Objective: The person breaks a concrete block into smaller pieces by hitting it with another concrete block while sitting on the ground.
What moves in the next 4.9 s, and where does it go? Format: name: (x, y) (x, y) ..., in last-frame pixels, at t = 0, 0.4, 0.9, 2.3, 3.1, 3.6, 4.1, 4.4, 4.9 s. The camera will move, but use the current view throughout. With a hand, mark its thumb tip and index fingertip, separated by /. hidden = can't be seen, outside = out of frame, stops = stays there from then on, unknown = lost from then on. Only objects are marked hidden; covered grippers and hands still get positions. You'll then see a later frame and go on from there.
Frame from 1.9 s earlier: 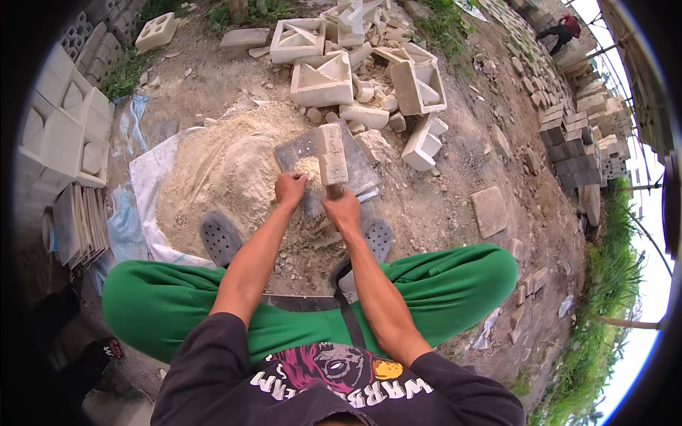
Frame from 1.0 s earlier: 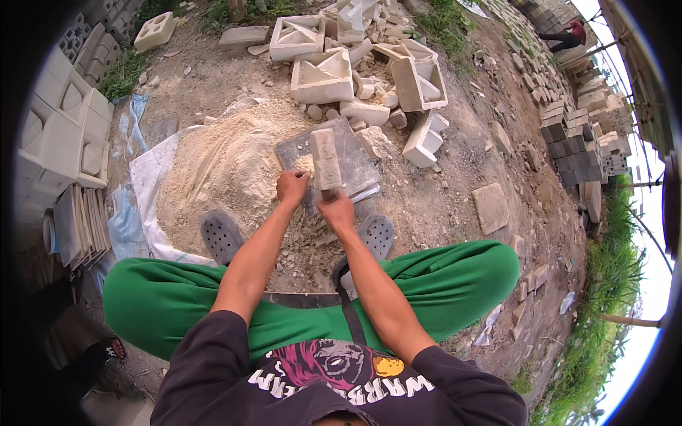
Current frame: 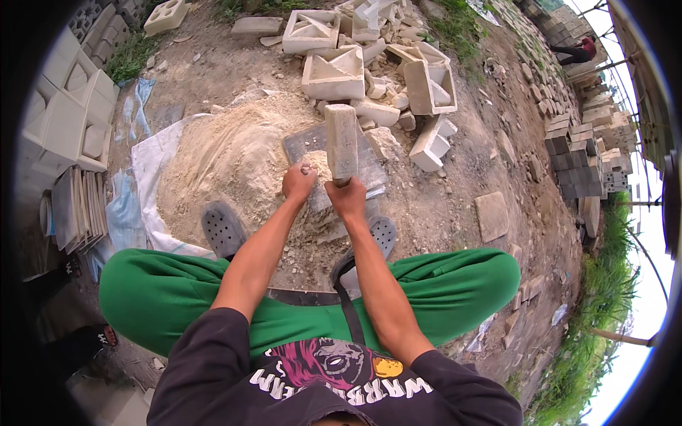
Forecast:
block-headed wooden mallet: (342, 143) (354, 146) (335, 151) (335, 147) (352, 133) (334, 147) (332, 159) (358, 157) (337, 141)
left hand: (316, 170)/(310, 167) (316, 171)/(313, 168) (310, 171)/(313, 165) (312, 176)/(309, 172) (306, 164)/(305, 157) (300, 169)/(300, 168) (302, 172)/(302, 169) stops
right hand: (328, 184)/(339, 183) (339, 186)/(348, 186) (326, 197)/(338, 194) (327, 187)/(338, 186) (339, 178)/(347, 177) (326, 194)/(338, 191) (327, 202)/(339, 201) (343, 195)/(351, 198) (323, 185)/(336, 183)

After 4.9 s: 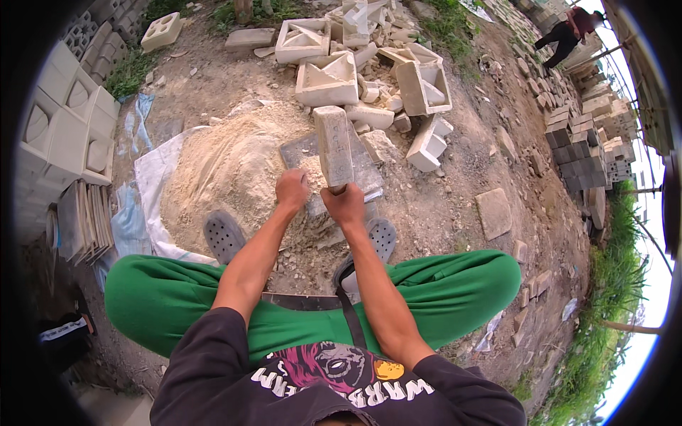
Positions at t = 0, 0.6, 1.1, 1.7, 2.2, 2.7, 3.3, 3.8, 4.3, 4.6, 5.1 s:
block-headed wooden mallet: (335, 147) (328, 158) (359, 169) (337, 165) (353, 166) (351, 168) (352, 167) (323, 173) (350, 154) (323, 160) (323, 165)
left hand: (308, 179)/(308, 177) (300, 184)/(298, 180) (304, 198)/(300, 193) (290, 201)/(284, 196) (292, 196)/(290, 195) (295, 181)/(293, 178) (311, 175)/(311, 172) (294, 160)/(298, 151) (311, 167)/(311, 166) (291, 184)/(288, 179) (296, 219)/(289, 196)
right hand: (323, 190)/(335, 188) (324, 195)/(335, 192) (342, 206)/(356, 208) (327, 206)/(338, 208) (336, 202)/(350, 207) (335, 205)/(345, 206) (337, 205)/(348, 204) (322, 213)/(334, 209) (338, 197)/(350, 196) (322, 200)/(335, 198) (320, 207)/(332, 208)

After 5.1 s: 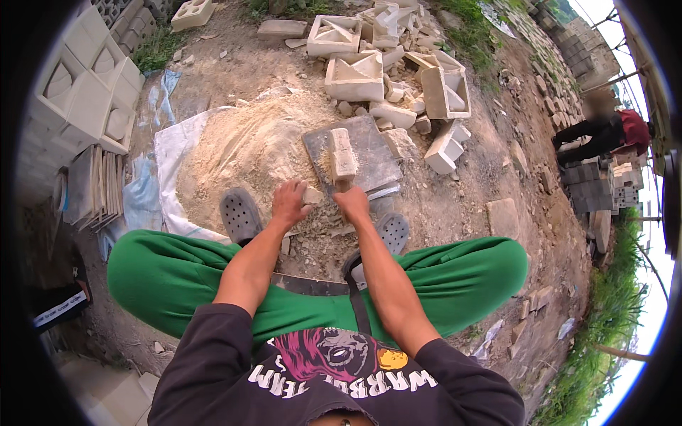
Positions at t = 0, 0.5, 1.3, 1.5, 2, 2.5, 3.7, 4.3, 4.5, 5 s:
block-headed wooden mallet: (342, 155) (370, 153) (361, 141) (354, 160) (346, 157) (360, 147) (352, 157) (349, 154) (364, 125) (359, 124)
small beige concrete chunk: (311, 196) (294, 196) (329, 164) stops
left hand: (310, 206)/(306, 183) (295, 209)/(285, 191) (323, 178)/(318, 158) stops
right hand: (335, 196)/(347, 199) (348, 183)/(353, 191) (345, 181)/(355, 177) (347, 196)/(358, 195) (344, 188)/(354, 186) (345, 181)/(352, 179) (346, 186)/(354, 183) (344, 192)/(351, 190) (353, 164)/(363, 162) (349, 166)/(359, 166)

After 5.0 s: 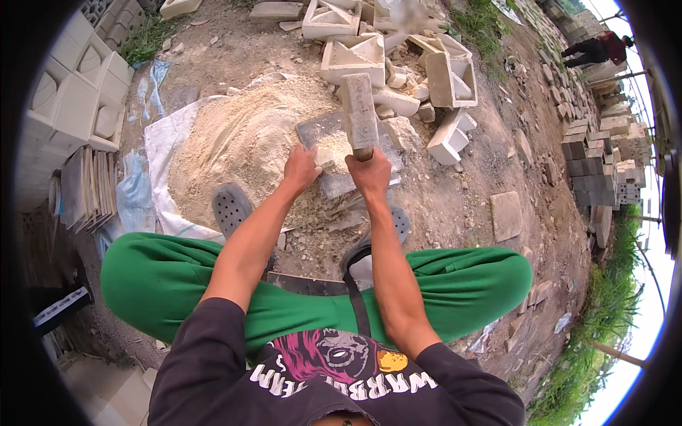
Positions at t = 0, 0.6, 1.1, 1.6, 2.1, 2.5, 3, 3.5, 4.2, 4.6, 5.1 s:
block-headed wooden mallet: (359, 113) (358, 123) (346, 151) (357, 137) (361, 147) (371, 133) (375, 122) (371, 114) (351, 142) (367, 114) (367, 115)
right hand: (348, 159)/(359, 158) (346, 166)/(356, 163) (342, 190)/(351, 185) (340, 175)/(348, 182) (347, 181)/(353, 187) (346, 169)/(351, 170) (348, 160)/(351, 167) (348, 158)/(354, 161) (344, 183)/(353, 185) (351, 157)/(358, 161) (349, 158)/(358, 161)

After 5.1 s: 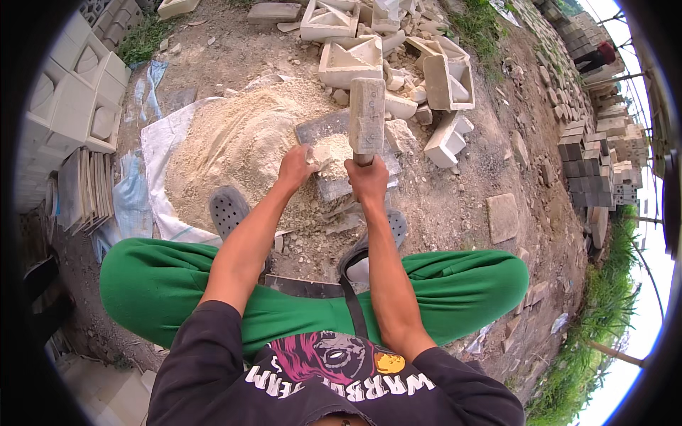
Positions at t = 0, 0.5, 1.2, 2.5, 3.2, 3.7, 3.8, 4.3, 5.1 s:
block-headed wooden mallet: (367, 118) (363, 123) (373, 136) (371, 122) (380, 129) (360, 141) (352, 152) (357, 145) (364, 128)
left hand: (317, 168)/(310, 152) (315, 168)/(308, 151) (320, 162)/(309, 145) (315, 163)/(309, 146) (332, 156)/(328, 148) (329, 162)/(328, 154) (331, 162)/(330, 155) (332, 160)/(334, 155) (327, 160)/(328, 157)
right hand: (348, 161)/(357, 164) (346, 166)/(352, 169) (354, 177)/(360, 184) (351, 167)/(356, 171) (360, 171)/(364, 173) (344, 180)/(354, 180) (343, 188)/(352, 188) (345, 182)/(352, 182) (347, 171)/(354, 172)

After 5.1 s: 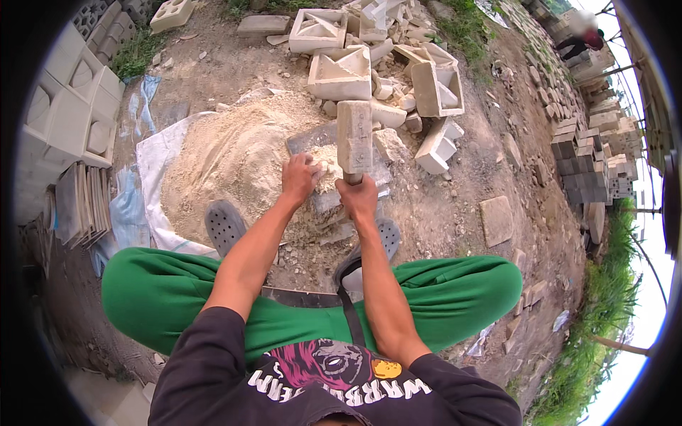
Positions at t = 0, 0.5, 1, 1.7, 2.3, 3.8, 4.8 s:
block-headed wooden mallet: (354, 138) (359, 146) (346, 151) (358, 128) (353, 140) (368, 158) (363, 140)
left hand: (318, 172)/(320, 169) (322, 171)/(322, 166) (319, 171)/(320, 167) (316, 174)/(317, 168) (316, 173)/(318, 166) (320, 189)/(327, 184) (317, 163)/(320, 153)
right hand: (337, 182)/(345, 183) (345, 188)/(350, 191) (335, 193)/(345, 195) (337, 173)/(344, 174) (335, 183)/(342, 183) (349, 194)/(349, 204) (349, 182)/(352, 187)

